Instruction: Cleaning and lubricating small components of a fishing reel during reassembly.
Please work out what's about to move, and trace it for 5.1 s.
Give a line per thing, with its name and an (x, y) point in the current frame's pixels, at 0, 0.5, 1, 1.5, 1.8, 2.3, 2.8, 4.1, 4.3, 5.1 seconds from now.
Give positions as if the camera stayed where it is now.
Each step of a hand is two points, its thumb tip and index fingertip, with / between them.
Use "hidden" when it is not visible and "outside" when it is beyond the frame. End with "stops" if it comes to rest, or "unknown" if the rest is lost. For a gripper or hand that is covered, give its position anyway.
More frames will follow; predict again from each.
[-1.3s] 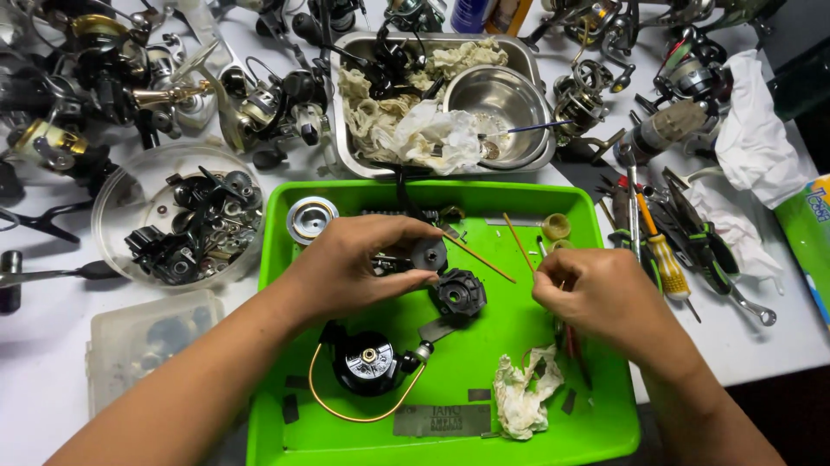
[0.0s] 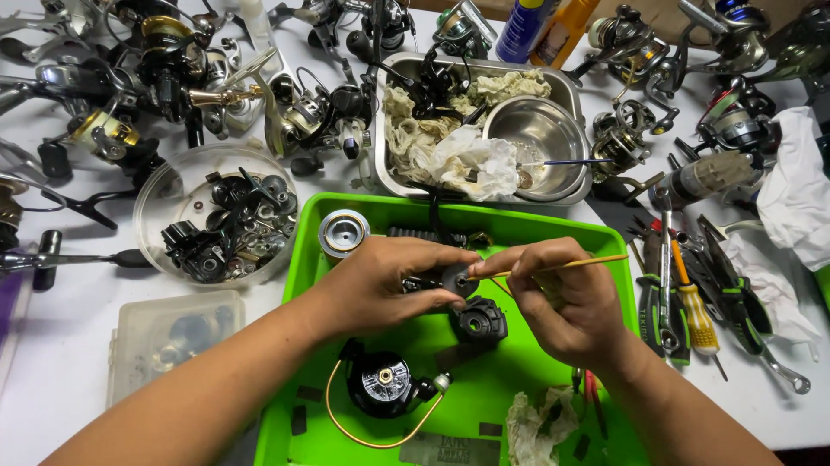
thin yellow-handled brush: (547, 268) (543, 274) (547, 275) (541, 267) (530, 266) (523, 288) (540, 286) (543, 298) (544, 298) (549, 283)
right hand: (506, 283)/(514, 278) (506, 289)/(513, 284) (507, 288)/(515, 285) (506, 282)/(513, 279) (497, 281)/(502, 279) (488, 290)/(486, 297) (499, 289)/(503, 297) (500, 291)/(506, 301) (501, 288)/(507, 300) (508, 285)/(519, 289)

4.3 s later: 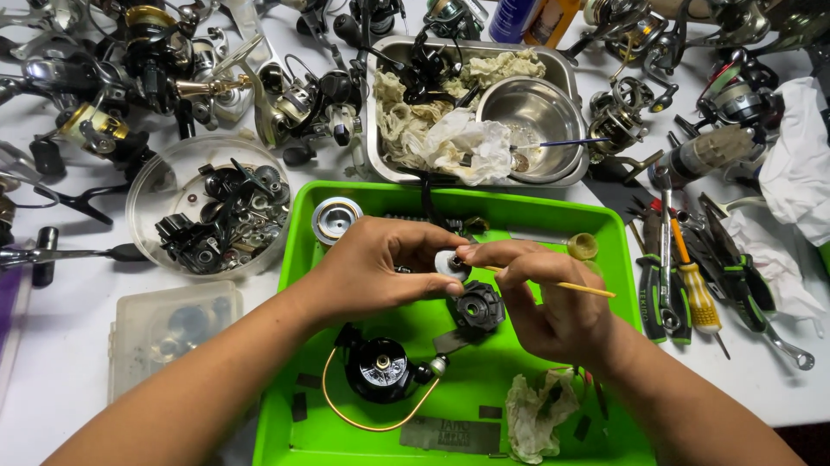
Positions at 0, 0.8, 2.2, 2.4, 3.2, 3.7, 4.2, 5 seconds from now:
thin yellow-handled brush: (538, 280) (544, 264) (542, 263) (543, 257) (532, 276) (539, 275) (541, 273) (544, 269)
right hand: (495, 271)/(501, 283) (503, 268)/(513, 271) (497, 268)/(506, 267) (502, 266)/(513, 266) (489, 273)/(497, 281) (496, 269)/(506, 278) stops

